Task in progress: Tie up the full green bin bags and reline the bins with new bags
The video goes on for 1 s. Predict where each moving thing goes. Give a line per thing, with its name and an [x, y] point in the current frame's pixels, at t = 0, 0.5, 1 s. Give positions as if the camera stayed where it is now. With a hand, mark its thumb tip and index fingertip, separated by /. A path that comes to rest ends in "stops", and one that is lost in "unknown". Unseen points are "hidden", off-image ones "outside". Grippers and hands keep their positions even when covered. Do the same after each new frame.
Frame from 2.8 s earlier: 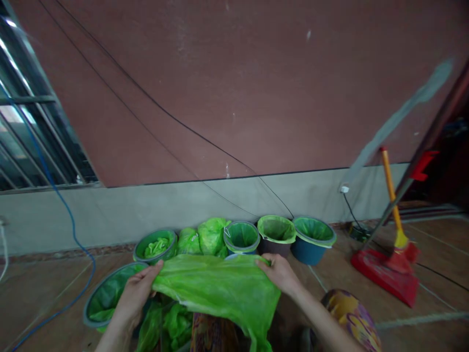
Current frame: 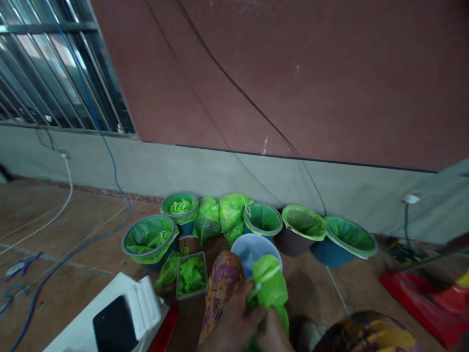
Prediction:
crumpled green bin bag: [268, 293] [255, 299] [249, 290]
left hand: [260, 305]/[260, 282] [255, 314]/[264, 296] [252, 288]/[249, 271]

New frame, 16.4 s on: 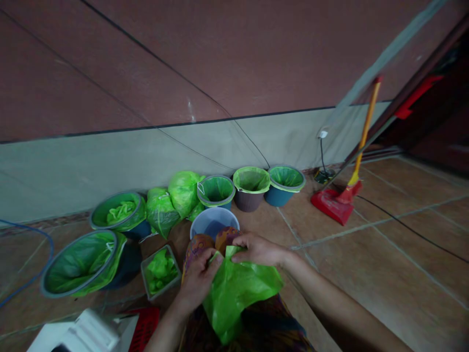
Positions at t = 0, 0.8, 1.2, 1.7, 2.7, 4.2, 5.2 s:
new green bin bag: [253, 281] [249, 267] [250, 273] [249, 273] [249, 272] [257, 271] [268, 255]
right hand: [232, 262]/[237, 260] [235, 256]/[240, 256] [234, 258]/[224, 242] [233, 258]/[231, 256] [230, 248]/[230, 249] [241, 259]/[245, 261] [257, 244]/[261, 246]

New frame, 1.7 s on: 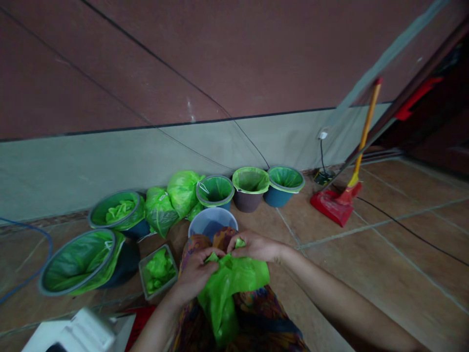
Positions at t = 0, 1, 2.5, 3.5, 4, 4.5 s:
roll of green bin bags: [221, 316] [221, 316] [223, 312] [221, 304] [222, 309] [223, 315]
new green bin bag: [245, 274] [245, 273] [253, 271] [264, 256] [262, 265] [251, 286]
left hand: [221, 265]/[226, 262] [223, 254]/[224, 259] [222, 256]/[221, 260] [216, 255]/[217, 259] [229, 267]/[225, 257] [229, 276]/[231, 277]
right hand: [230, 258]/[228, 257] [226, 249]/[227, 250] [238, 260]/[241, 261] [254, 244]/[258, 246] [247, 262]/[241, 256] [231, 290]/[233, 278]

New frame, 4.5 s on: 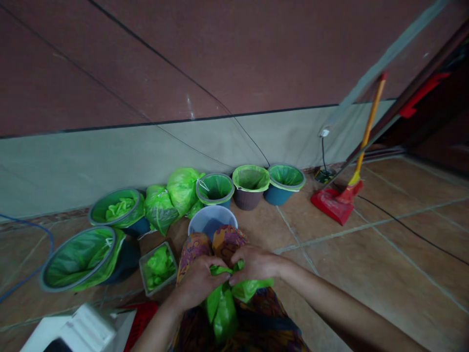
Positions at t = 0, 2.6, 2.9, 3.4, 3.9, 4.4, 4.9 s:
new green bin bag: [251, 285] [210, 234] [217, 234] [227, 224] [227, 217] [223, 207] [221, 200]
left hand: [228, 274]/[230, 276] [123, 299]/[114, 266] [194, 225]/[191, 200] [178, 203]/[176, 197] [207, 227]/[209, 221] [190, 224]/[188, 222] [171, 208]/[173, 207]
right hand: [231, 288]/[233, 276] [177, 195]/[181, 199] [177, 192]/[183, 194] [227, 194]/[229, 193] unknown

